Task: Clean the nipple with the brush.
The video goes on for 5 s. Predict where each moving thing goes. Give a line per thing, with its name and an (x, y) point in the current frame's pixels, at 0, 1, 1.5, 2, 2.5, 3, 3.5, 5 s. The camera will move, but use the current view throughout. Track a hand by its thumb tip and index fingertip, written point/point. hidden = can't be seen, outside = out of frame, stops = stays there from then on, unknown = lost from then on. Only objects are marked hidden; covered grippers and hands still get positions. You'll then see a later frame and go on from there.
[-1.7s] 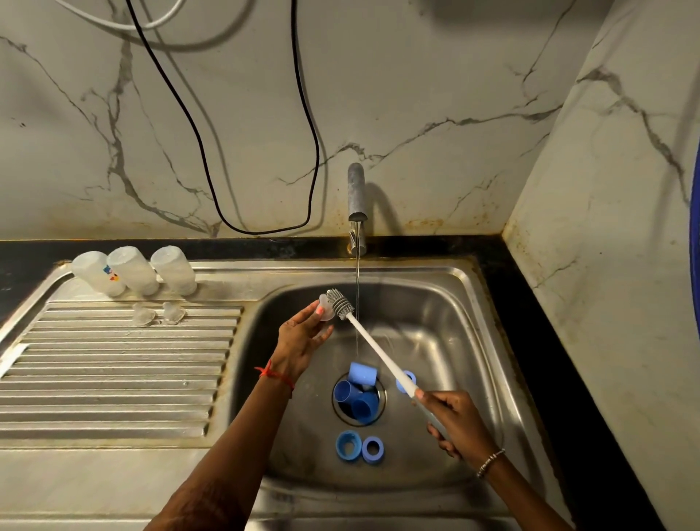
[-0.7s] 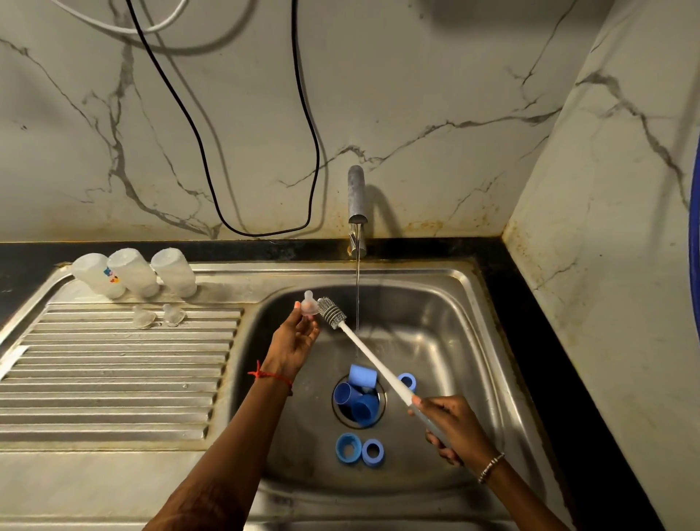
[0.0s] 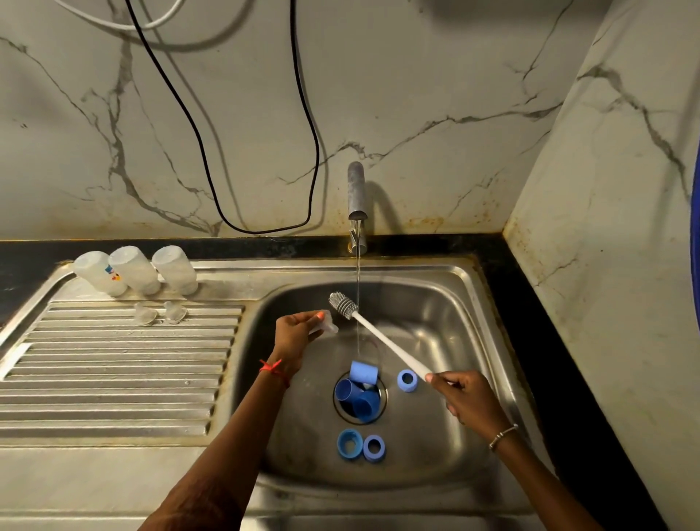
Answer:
white and grey bottle brush: (394, 348) (389, 355) (391, 338) (405, 339) (394, 340) (401, 336) (379, 343) (368, 389)
clear bottle nipple: (327, 323) (321, 308) (320, 297) (319, 300) (321, 302) (313, 305) (315, 308) (358, 294)
left hand: (320, 318)/(326, 315) (315, 322)/(317, 317) (316, 306)/(326, 302) (312, 300)/(318, 300) (314, 304)/(317, 300) (313, 305)/(314, 303) (311, 312)/(317, 307) (360, 298)/(360, 291)
right hand: (427, 375)/(434, 399) (428, 385)/(433, 386) (423, 370)/(433, 369) (443, 371)/(454, 382) (430, 374)/(447, 392) (437, 365)/(456, 387) (416, 374)/(426, 375) (398, 418)/(409, 418)

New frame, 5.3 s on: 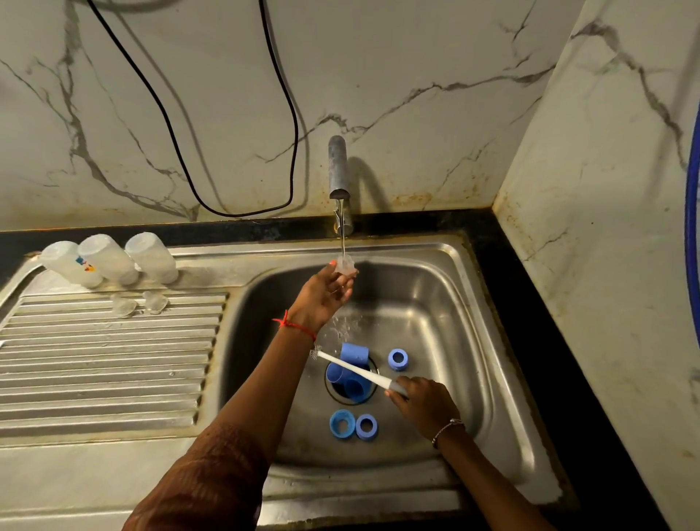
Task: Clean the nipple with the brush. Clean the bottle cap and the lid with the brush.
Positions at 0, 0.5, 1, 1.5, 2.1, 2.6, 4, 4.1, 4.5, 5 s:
white and grey bottle brush: (359, 371) (361, 373) (359, 376) (357, 383) (362, 388) (362, 383) (406, 324) (405, 324) (399, 326) (395, 329)
clear bottle nipple: (346, 265) (344, 259) (327, 302) (162, 314) (83, 306) hidden (85, 308) stops
sky-blue bottle screw ring: (342, 424) (342, 424) (342, 424) (342, 424) (342, 424) (342, 424) (341, 290) (342, 283) (340, 273) (341, 268)
left hand: (336, 264)/(349, 271) (340, 258)/(354, 265) (328, 298)/(320, 306) (170, 316)/(161, 311) (87, 309)/(73, 293) (90, 309)/(62, 286) (350, 303)/(337, 279) (351, 296)/(336, 272) (347, 284)/(346, 260) (334, 260)/(349, 279)
right hand: (389, 398)/(401, 397) (390, 402)/(403, 401) (390, 391)/(404, 396) (388, 393)/(398, 395) (401, 441)/(402, 418) (399, 417)/(400, 409) (423, 366)/(431, 378) (422, 367)/(430, 379) (419, 369)/(429, 381) (415, 365)/(424, 383)

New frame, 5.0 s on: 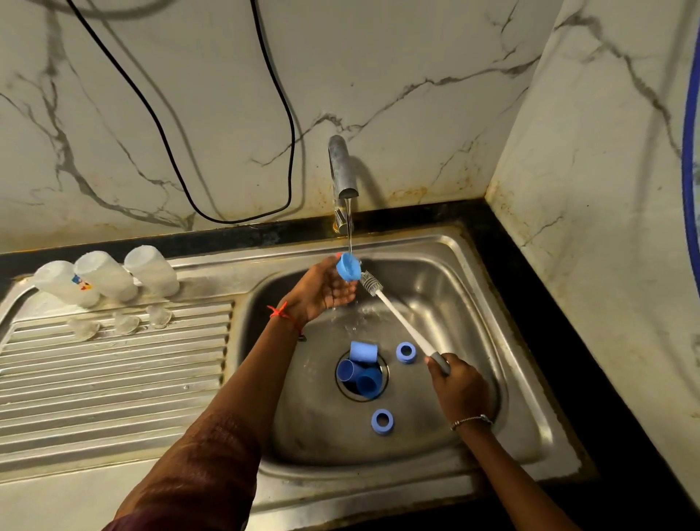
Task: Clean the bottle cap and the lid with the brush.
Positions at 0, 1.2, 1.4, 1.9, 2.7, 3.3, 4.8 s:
white and grey bottle brush: (405, 323) (379, 333) (382, 321) (379, 321) (383, 302) (369, 310) (376, 319)
sky-blue bottle screw ring: (349, 267) (294, 303) (297, 300) (295, 288) (293, 285) (305, 283) (305, 271)
left hand: (341, 259)/(356, 277) (291, 284)/(294, 287) (293, 284)/(299, 287) (290, 277)/(299, 282) (286, 278)/(298, 277) (296, 277)/(308, 271) (300, 266)/(313, 260)
right hand: (429, 356)/(438, 372) (432, 356)/(430, 340) (434, 346)/(435, 331) (426, 348)/(433, 349) (426, 345)/(438, 363) (406, 344)/(408, 341) (418, 358)/(433, 383)

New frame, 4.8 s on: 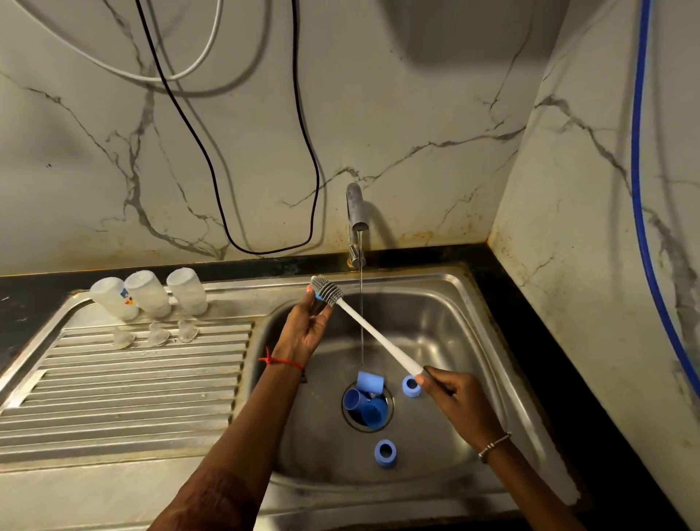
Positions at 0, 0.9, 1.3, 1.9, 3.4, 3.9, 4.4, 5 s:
white and grey bottle brush: (380, 337) (378, 336) (376, 337) (372, 343) (382, 327) (380, 335) (369, 398) (364, 398)
sky-blue bottle screw ring: (319, 293) (318, 306) (312, 308) (306, 313) (328, 305) (339, 307) (339, 304) (367, 293)
left hand: (315, 289)/(327, 285) (316, 310)/(318, 307) (311, 309)/(312, 304) (301, 316)/(307, 312) (318, 306)/(325, 303) (326, 310)/(336, 308) (329, 301)/(337, 297) (365, 293)/(365, 287)
right hand: (417, 375)/(430, 399) (410, 369)/(427, 396) (411, 364)/(430, 389) (411, 375)/(417, 371) (419, 363)/(427, 366) (416, 368)/(428, 388) (401, 410)/(406, 407) (397, 435)/(408, 435)

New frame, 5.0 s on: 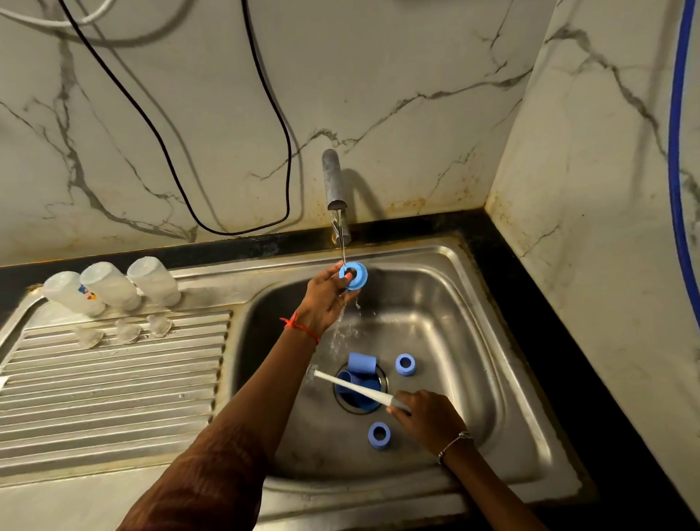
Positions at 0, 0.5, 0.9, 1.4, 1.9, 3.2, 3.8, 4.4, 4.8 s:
white and grey bottle brush: (354, 386) (356, 386) (355, 385) (355, 384) (356, 384) (359, 390) (364, 391) (371, 377) (376, 358)
sky-blue bottle screw ring: (353, 275) (354, 280) (339, 274) (337, 264) (348, 263) (283, 317) (156, 358) (148, 358) (148, 358)
left hand: (350, 275)/(350, 268) (350, 280)/(350, 268) (334, 277)/(337, 265) (336, 269)/(351, 273) (348, 264)/(357, 264) (268, 316)/(270, 316) (153, 355)/(147, 353) (176, 333)/(165, 320) (352, 415)/(371, 393)
right hand: (390, 423)/(401, 422) (390, 403)/(400, 403) (391, 414)/(403, 417) (387, 398)/(396, 394) (390, 403)/(402, 402) (394, 404)/(406, 412) (397, 405)/(408, 409) (410, 409)/(418, 406) (406, 386)/(418, 389)

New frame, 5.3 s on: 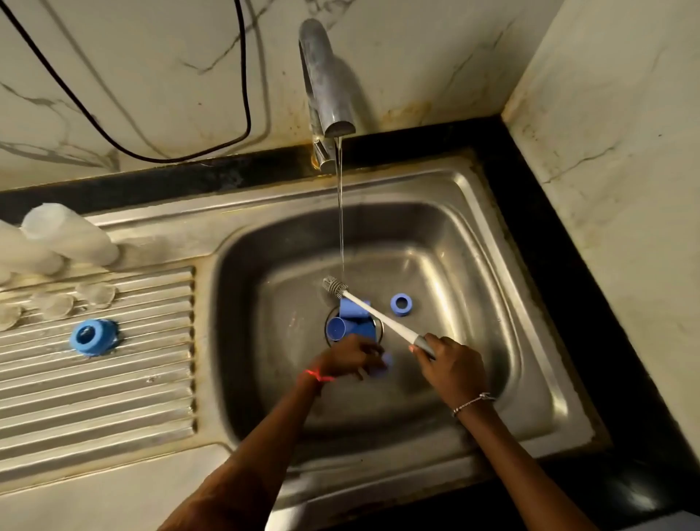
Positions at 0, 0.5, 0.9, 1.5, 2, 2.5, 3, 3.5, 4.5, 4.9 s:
white and grey bottle brush: (381, 316) (374, 325) (373, 324) (370, 326) (393, 318) (394, 304) (392, 302) (392, 295) (387, 294) (385, 294)
periwinkle bottle screw ring: (378, 362) (337, 245) (350, 235) (329, 235) (276, 261) (290, 261) (297, 245) (296, 240) (286, 240) (287, 240)
left hand: (382, 354)/(383, 353) (328, 235)/(351, 251) (343, 225)/(360, 237) (321, 237)/(330, 226) (284, 248)/(285, 251) (295, 240)/(299, 249) (292, 225)/(303, 236) (290, 222)/(300, 228) (282, 228)/(289, 230) (283, 227)/(296, 231)
right hand: (414, 352)/(426, 351) (410, 354)/(421, 355) (410, 361)/(422, 360) (409, 358)/(424, 362) (452, 345)/(454, 338) (456, 336)/(459, 319) (447, 337)/(459, 342) (445, 328)/(453, 326) (435, 328)/(455, 355) (436, 327)/(464, 360)

